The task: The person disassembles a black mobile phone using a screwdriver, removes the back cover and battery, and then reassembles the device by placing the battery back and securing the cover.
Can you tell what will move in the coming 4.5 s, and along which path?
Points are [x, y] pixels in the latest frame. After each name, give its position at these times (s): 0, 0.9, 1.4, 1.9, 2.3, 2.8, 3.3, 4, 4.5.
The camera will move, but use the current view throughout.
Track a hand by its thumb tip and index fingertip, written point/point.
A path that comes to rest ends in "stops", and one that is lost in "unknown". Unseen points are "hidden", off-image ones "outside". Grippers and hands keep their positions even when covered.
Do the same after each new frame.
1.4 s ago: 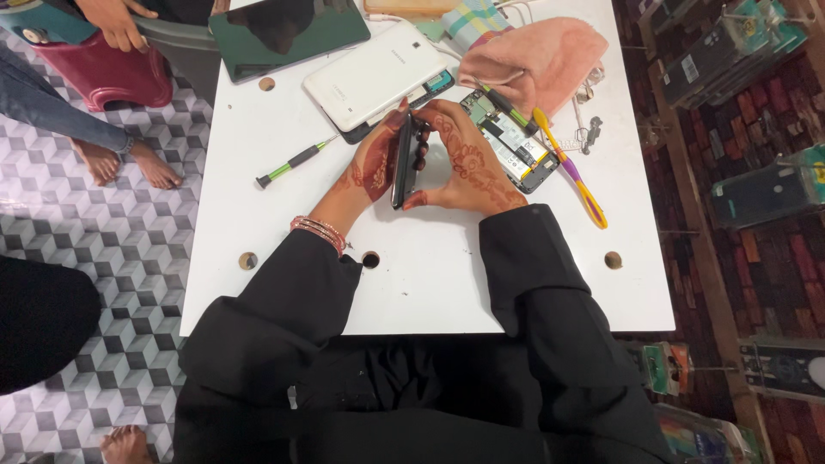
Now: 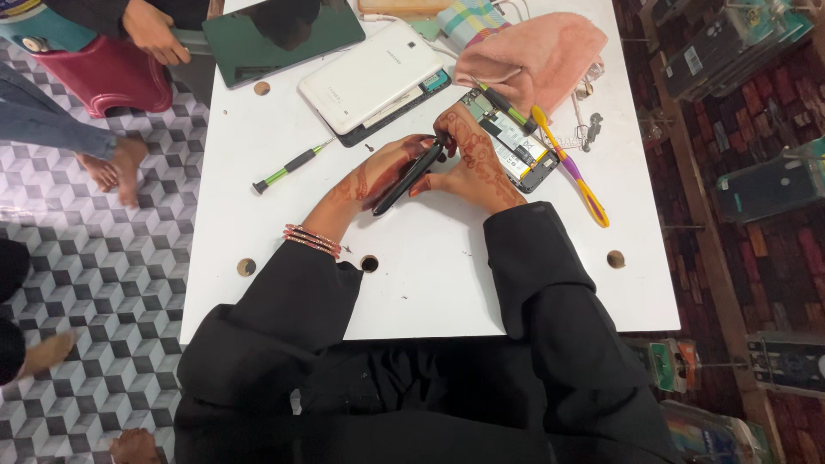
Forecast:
black keypad mobile phone: [409, 175] [392, 150] [399, 156] [400, 156] [401, 157] [400, 156] [401, 158] [408, 163] [413, 167]
black phone back cover: [406, 174] [390, 150] hidden hidden hidden hidden hidden hidden hidden
left hand: [421, 143]/[441, 148] [396, 163]/[372, 108] [397, 182]/[387, 114] [395, 178]/[393, 112] [394, 177]/[389, 114] [398, 171]/[392, 109] [405, 173]/[394, 109] [405, 193]/[401, 123] [408, 199]/[411, 122]
right hand: [412, 194]/[435, 141] [412, 199]/[415, 155] [408, 215]/[402, 148] [405, 217]/[401, 136] [404, 216]/[399, 136] [406, 194]/[400, 130] [411, 182]/[406, 121] [421, 189]/[407, 145] [421, 203]/[415, 158]

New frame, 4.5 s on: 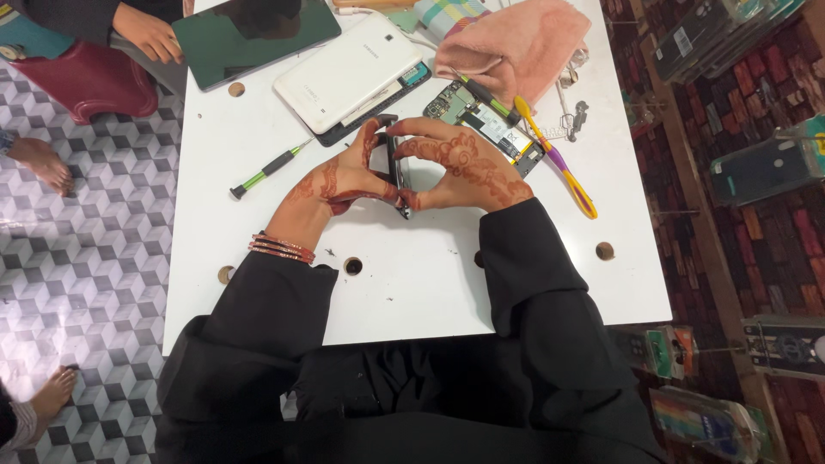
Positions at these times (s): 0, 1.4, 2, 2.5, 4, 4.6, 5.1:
black keypad mobile phone: [396, 168] [424, 136] [427, 142] [424, 144] [421, 146] [416, 149] [422, 145]
left hand: [393, 200]/[393, 120] [410, 162]/[386, 109] [416, 167]/[407, 117] [403, 159]/[404, 115] [403, 158]/[395, 128] [414, 162]/[402, 133] [414, 168]/[404, 127]
right hand: [405, 204]/[396, 159] [416, 166]/[417, 103] [415, 175]/[410, 93] [426, 181]/[407, 98] [417, 178]/[409, 104] [403, 175]/[415, 104] [407, 176]/[427, 100]

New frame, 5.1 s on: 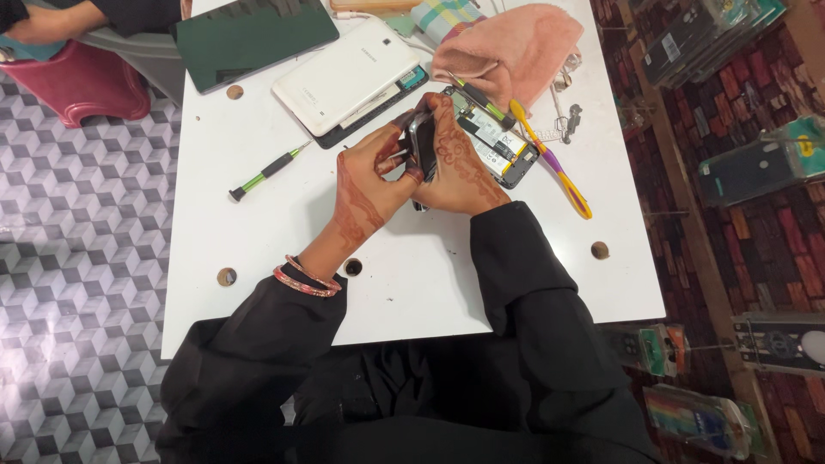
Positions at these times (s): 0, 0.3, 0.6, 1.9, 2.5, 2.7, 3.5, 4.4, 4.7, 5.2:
black keypad mobile phone: [421, 146] [425, 145] [424, 150] [412, 129] [408, 129] [407, 132] [428, 118] [433, 119] stops
left hand: [414, 168]/[404, 128] [409, 159]/[409, 126] [407, 160]/[399, 146] [403, 145]/[395, 111] [409, 161]/[397, 110] [407, 162]/[398, 108] [386, 162]/[409, 139] [378, 158]/[406, 129] [388, 156]/[404, 139] [399, 171]/[414, 130]
right hand: [407, 176]/[426, 101] [407, 176]/[426, 98] [411, 186]/[428, 98] [403, 163]/[421, 81] [395, 170]/[414, 92] [397, 171]/[413, 95] [430, 130]/[460, 71] [420, 140]/[472, 77] stops

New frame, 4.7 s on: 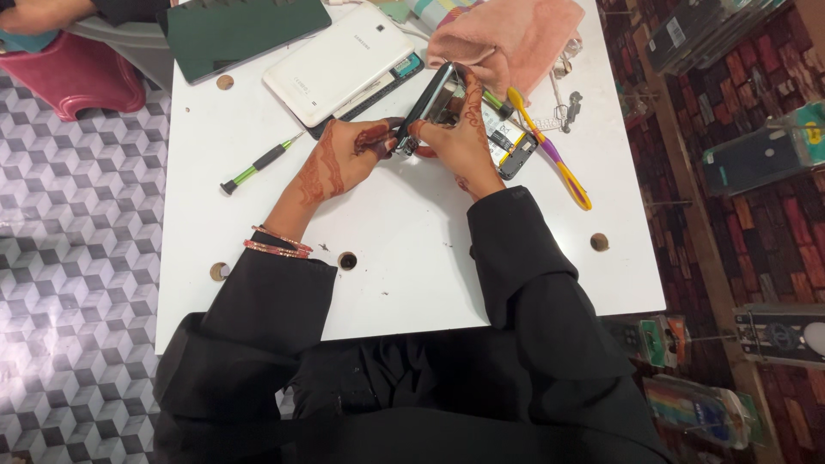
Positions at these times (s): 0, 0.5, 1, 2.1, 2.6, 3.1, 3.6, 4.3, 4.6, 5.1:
black keypad mobile phone: [428, 108] [432, 111] [436, 114] [437, 108] [440, 117] [436, 114] [430, 110] [434, 118] [425, 129] [424, 127]
black phone back cover: hidden hidden hidden [433, 110] [435, 116] [430, 113] [424, 109] [429, 117] [383, 87] [341, 128]
left hand: [383, 146]/[399, 129] [394, 161]/[409, 119] [397, 168]/[412, 120] [384, 135]/[398, 115] [402, 165]/[408, 137] [397, 165]/[406, 125] [387, 157]/[402, 121] [399, 160]/[412, 126] [370, 128]/[366, 93] [294, 103]/[301, 97]
right hand: [416, 130]/[468, 66] [418, 129]/[473, 68] [433, 121]/[474, 75] [453, 99]/[443, 104] [457, 112]/[444, 86] [453, 114]/[436, 80] [444, 124]/[418, 88] [450, 122]/[425, 99] [441, 143]/[411, 90] [421, 114]/[414, 91]

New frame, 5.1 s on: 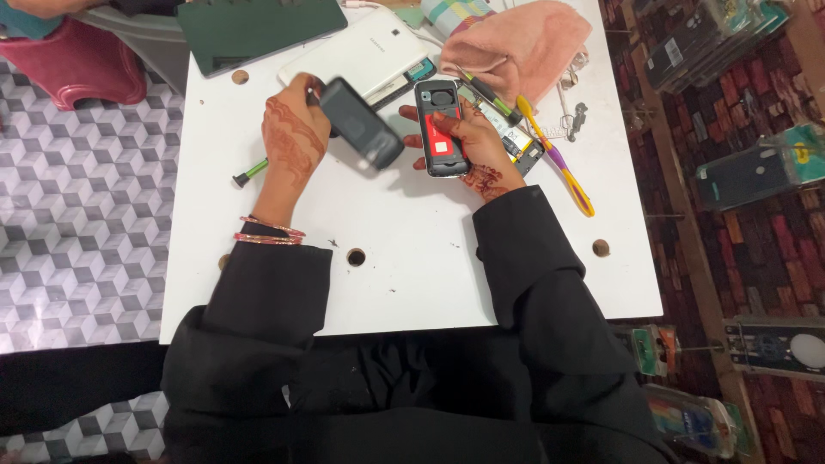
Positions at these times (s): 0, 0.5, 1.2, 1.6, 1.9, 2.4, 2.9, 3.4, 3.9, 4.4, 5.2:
black keypad mobile phone: [441, 128] [436, 130] [395, 121] [389, 129] [390, 129] [396, 139] [419, 185] [421, 189] stops
black phone back cover: [360, 124] [370, 171] stops
green and black screwdriver: [490, 95] [490, 95] [490, 95] [490, 95] [490, 95] [490, 95] [497, 91] [460, 108] [459, 109] [453, 110] [434, 111]
left hand: [312, 98]/[319, 92] [356, 102]/[363, 92] [383, 108]/[380, 88] [379, 104]/[375, 92] [380, 100]/[376, 92] [400, 131]/[383, 103] [420, 174]/[404, 141] [433, 203]/[410, 142] stops
right hand: [440, 115]/[433, 91] [425, 123]/[423, 98] [427, 142]/[411, 116] [425, 143]/[409, 117] [405, 152]/[407, 117] [431, 121]/[440, 102] [501, 101]/[510, 86] [471, 97]/[494, 77] [468, 100]/[486, 81] [458, 104]/[473, 71] [428, 125]/[439, 79]

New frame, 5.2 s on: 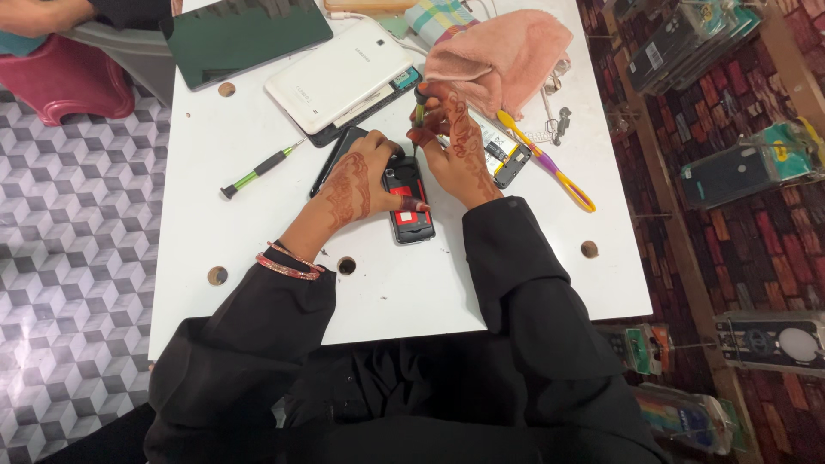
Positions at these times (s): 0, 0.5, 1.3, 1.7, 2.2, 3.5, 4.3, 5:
left hand: [419, 212]/[396, 153] [422, 214]/[397, 154] [417, 213]/[397, 153] [369, 152]/[374, 149] [383, 175]/[380, 157] [361, 164]/[368, 150] [360, 155]/[345, 172] [397, 150]/[412, 145]
right hand: [414, 133]/[423, 88] [412, 134]/[419, 91] [428, 135]/[434, 74] stops

